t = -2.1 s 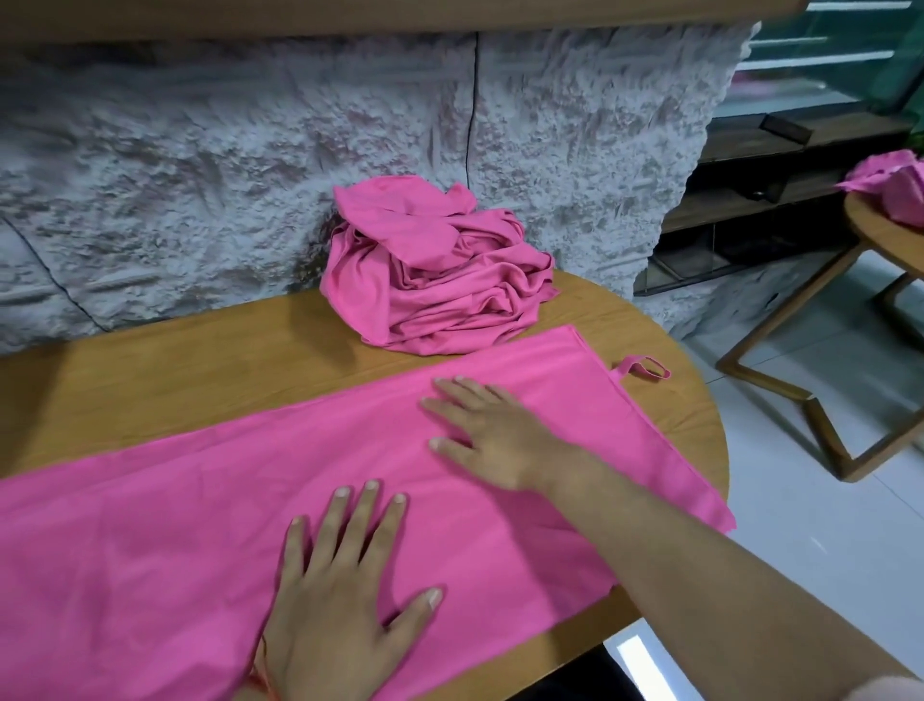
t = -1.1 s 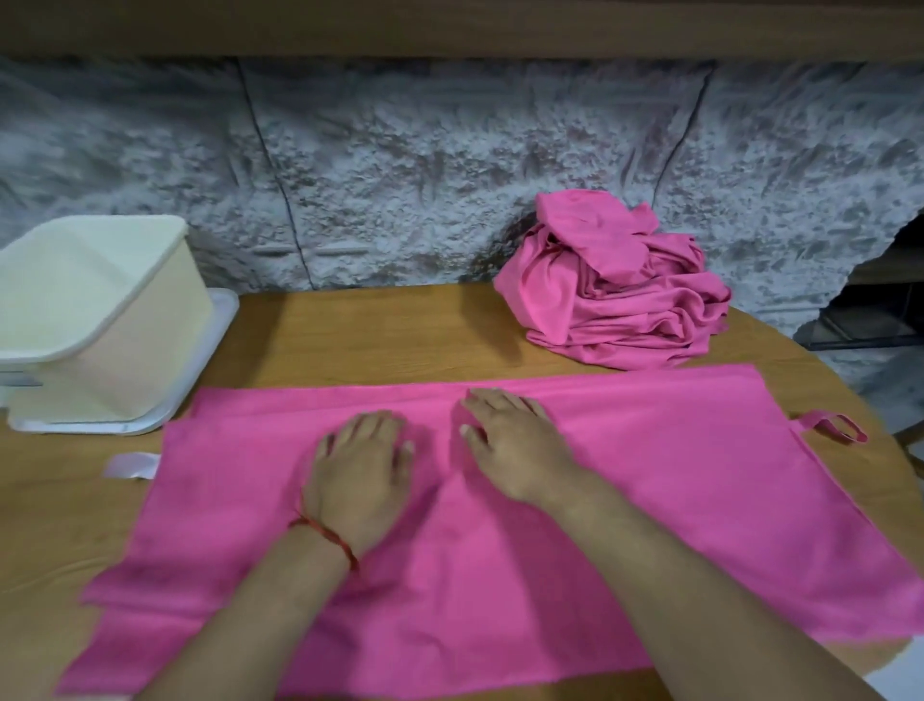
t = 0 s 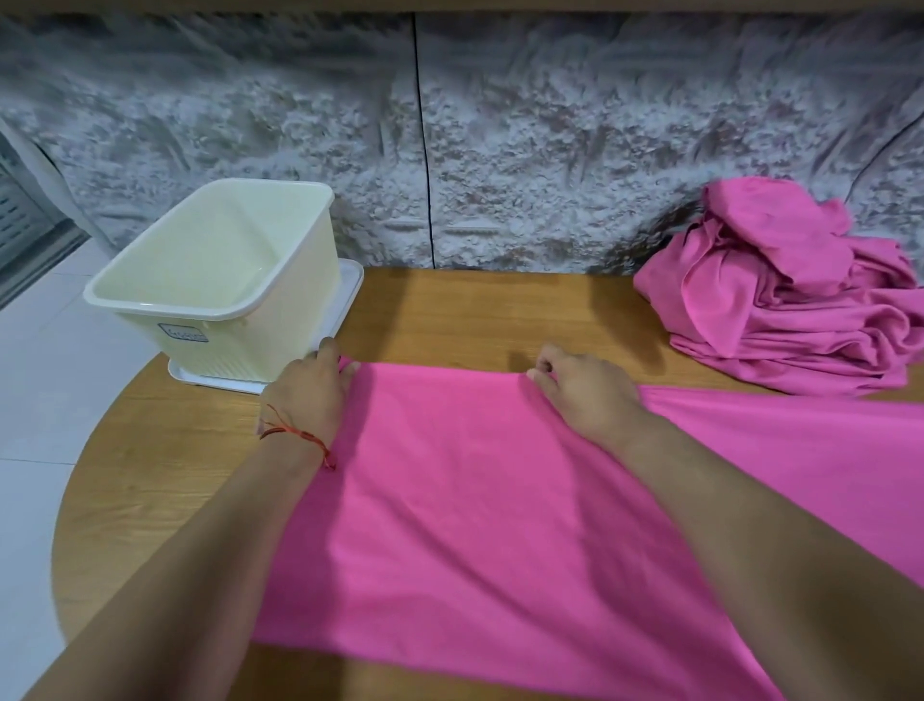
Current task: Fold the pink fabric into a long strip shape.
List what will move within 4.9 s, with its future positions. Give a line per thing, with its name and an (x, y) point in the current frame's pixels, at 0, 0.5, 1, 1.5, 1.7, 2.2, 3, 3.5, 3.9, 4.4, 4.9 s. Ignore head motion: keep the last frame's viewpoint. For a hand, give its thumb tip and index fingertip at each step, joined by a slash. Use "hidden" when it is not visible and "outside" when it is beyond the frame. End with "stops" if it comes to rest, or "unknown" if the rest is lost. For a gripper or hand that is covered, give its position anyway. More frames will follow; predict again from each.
pink fabric towel with strap and white tag: (621, 520) (623, 519) (631, 532) (639, 528) (651, 533) (658, 539) (686, 540) (612, 528) (605, 522) (643, 535) (678, 557)
left hand: (352, 360)/(331, 368) (334, 373)/(324, 363) (511, 490)/(484, 420) (539, 503)/(502, 432) (650, 594)/(628, 498) (520, 614)/(466, 501) (527, 497)/(508, 438) (473, 420)/(437, 368) (428, 395)/(386, 356) (553, 519)/(537, 462) outside/(656, 687)
right hand: (531, 370)/(544, 376) (633, 368)/(666, 370) (642, 469)/(632, 410) (737, 457)/(730, 415) (704, 602)/(685, 515) outside/(913, 527) (625, 532)/(620, 461) (709, 442)/(711, 390) (878, 426)/(887, 390) (785, 552)/(772, 483) outside

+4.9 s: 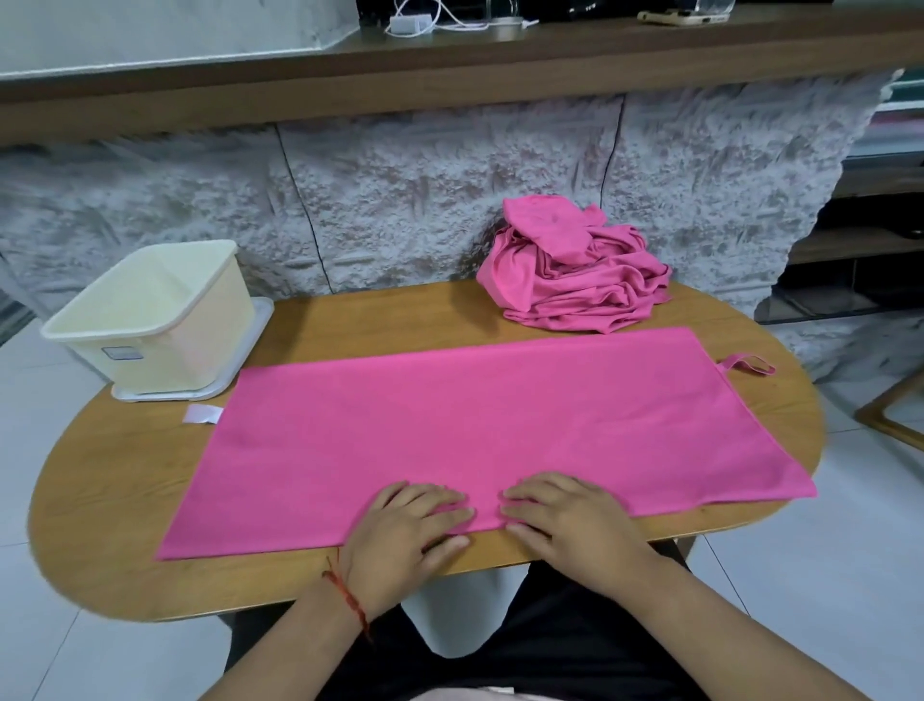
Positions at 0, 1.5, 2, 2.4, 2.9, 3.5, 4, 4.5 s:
pink fabric towel with strap and white tag: (484, 431) (480, 409) (486, 386) stops
left hand: (466, 537)/(474, 510) (341, 441)/(295, 456) (351, 362)/(309, 375) (326, 355)/(290, 374) (327, 339)/(293, 372) (306, 332)/(283, 365) (293, 333)/(272, 350) (338, 324)/(345, 325)
right hand: (510, 526)/(500, 512) (556, 412)/(591, 413) (533, 343)/(550, 348) (535, 335)/(555, 342) (535, 336)/(560, 343) stops

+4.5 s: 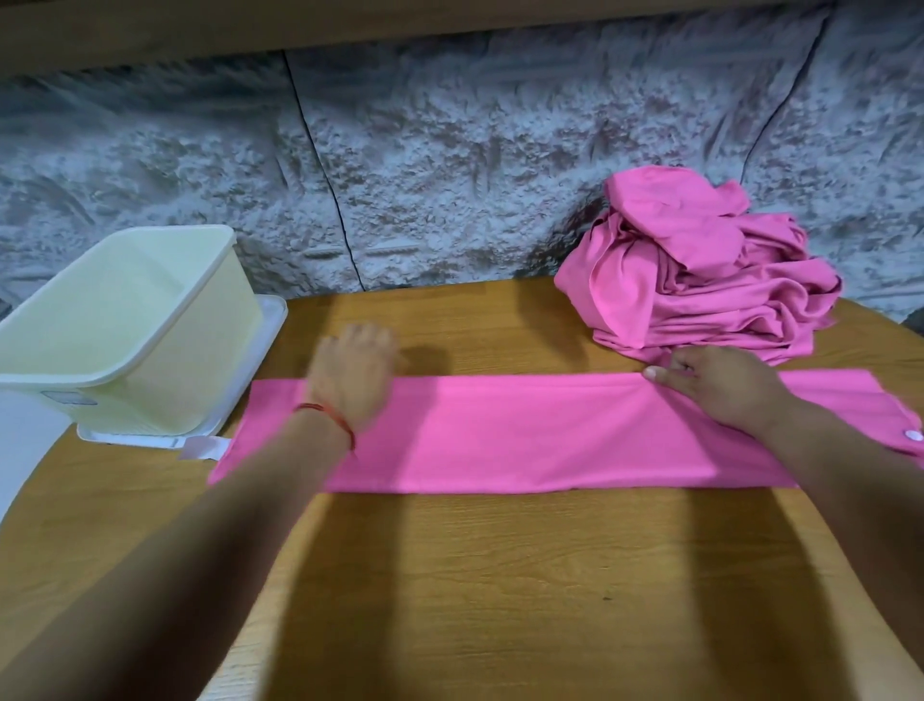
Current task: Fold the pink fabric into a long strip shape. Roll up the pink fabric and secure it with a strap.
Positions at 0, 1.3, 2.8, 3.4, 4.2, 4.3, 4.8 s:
pink fabric towel with strap and white tag: (560, 431) (539, 428) (531, 443) (567, 459) (550, 452) (557, 456) (570, 473)
left hand: (372, 353)/(380, 349) (661, 394)/(646, 364) (723, 455)/(670, 382) (640, 444)/(612, 387) (349, 471)/(319, 416) (359, 478)/(328, 420) (360, 500)/(324, 442)
right hand: (648, 372)/(688, 392) (861, 371)/(871, 384) (814, 402)/(814, 356) (676, 430)/(673, 383) (425, 460)/(440, 400) (392, 464)/(400, 407) (461, 486)/(456, 424)

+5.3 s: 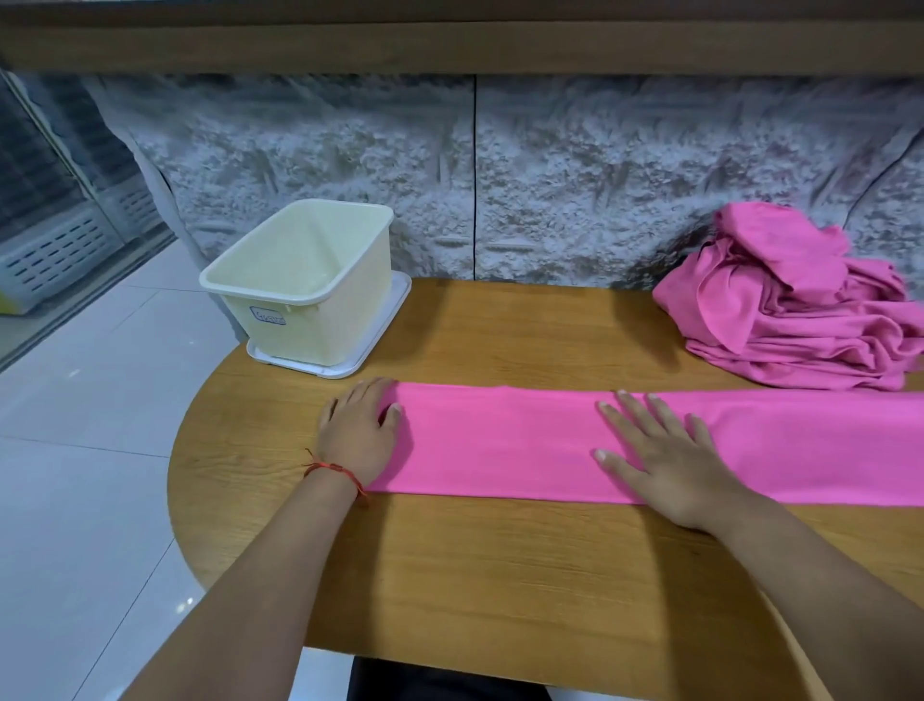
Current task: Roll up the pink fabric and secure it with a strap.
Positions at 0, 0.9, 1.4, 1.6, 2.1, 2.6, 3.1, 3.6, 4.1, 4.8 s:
pink fabric towel with strap and white tag: (671, 448) (650, 450) (629, 453) (615, 455) (624, 454) (625, 458) (632, 458) (637, 461) (638, 463) (648, 464)
left hand: (395, 400)/(394, 377) (387, 447)/(362, 481) (389, 462)/(356, 462) (392, 471)/(361, 460) (404, 471)/(413, 466) (390, 464)/(383, 462) (407, 458)/(383, 493) (418, 474)/(410, 478) (424, 459)/(399, 464) (428, 481)/(432, 476)
right hand: (601, 451)/(602, 400) (439, 441)/(461, 384) (411, 407)/(352, 386) (398, 411)/(387, 410) (438, 396)/(420, 407) (418, 409)/(393, 406) (423, 401)/(419, 403) (453, 395)/(433, 400) (439, 401)/(425, 406) (460, 397)/(456, 404)

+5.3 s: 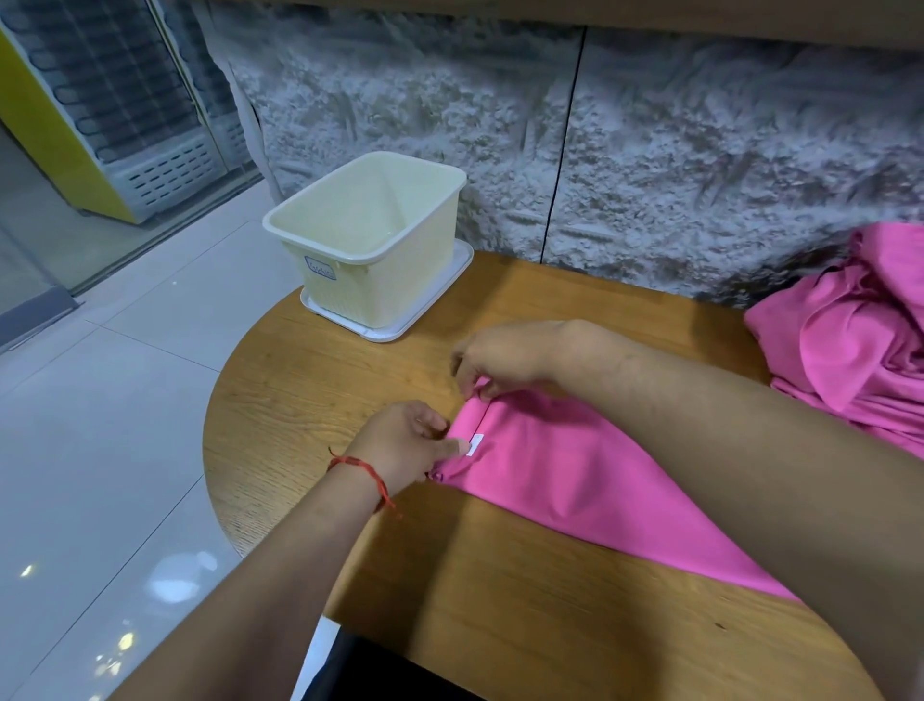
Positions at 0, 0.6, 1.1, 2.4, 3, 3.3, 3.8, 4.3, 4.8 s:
pink fabric towel with strap and white tag: (686, 513) (697, 520) (706, 520) (716, 520) (762, 519) (778, 524) (794, 529) (796, 531) (809, 534)
left hand: (468, 447)/(445, 439) (485, 436)/(455, 434) (489, 446)/(471, 459) (501, 425)/(488, 436) (517, 436)/(487, 445) (519, 431)/(510, 428) (514, 405)/(534, 425) (540, 429)/(510, 428) (556, 427)/(545, 426)
right hand: (488, 397)/(475, 398) (502, 399)/(486, 402) (523, 403)/(507, 402) (517, 403)/(503, 403) (546, 438)/(542, 394) (560, 457)/(548, 409) (558, 462)/(551, 412) (560, 463)/(558, 408) (616, 490)/(624, 428)

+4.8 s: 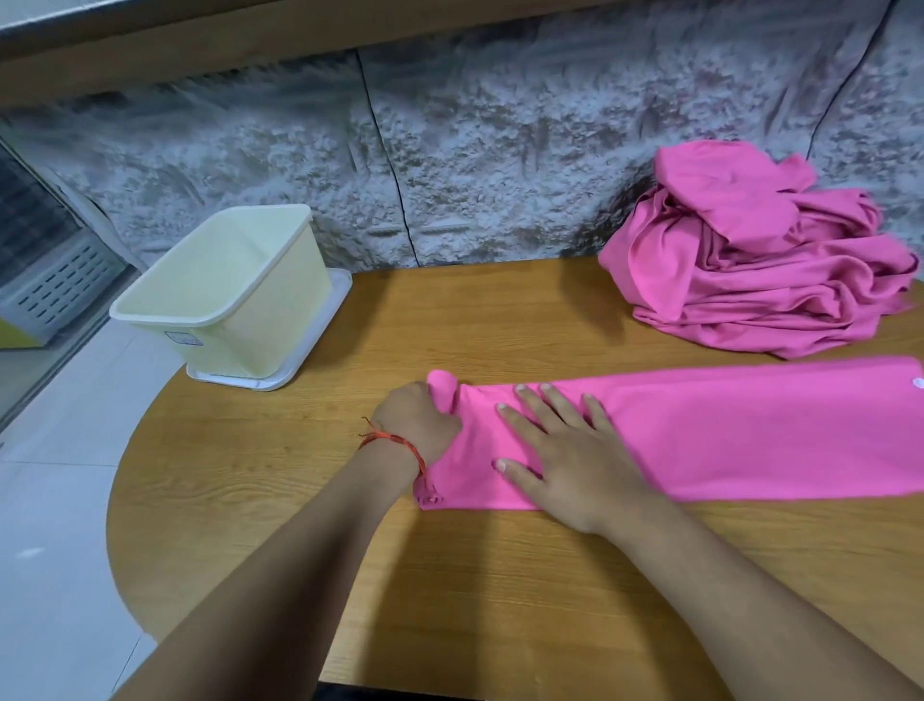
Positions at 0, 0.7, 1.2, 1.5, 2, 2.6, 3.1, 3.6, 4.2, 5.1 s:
pink fabric towel with strap and white tag: (671, 437) (676, 437) (666, 441) (632, 439) (627, 440) (633, 442) (641, 440) (648, 441) (614, 447) (625, 451)
left hand: (446, 415)/(436, 417) (450, 402)/(440, 403) (452, 410)/(437, 408) (418, 395)/(400, 380) (427, 380)/(427, 364) (434, 375)/(420, 386) (475, 391)/(444, 400) (472, 381)/(450, 391) (454, 382)/(430, 370) (492, 392)/(465, 392)
right hand: (500, 456)/(503, 397) (500, 454)/(504, 395) (489, 463)/(488, 407) (503, 457)/(498, 401) (500, 457)/(500, 398) (501, 456)/(501, 398) (501, 455)/(501, 396) (500, 455)/(501, 398) (553, 451)/(546, 397) (558, 450)/(552, 397)

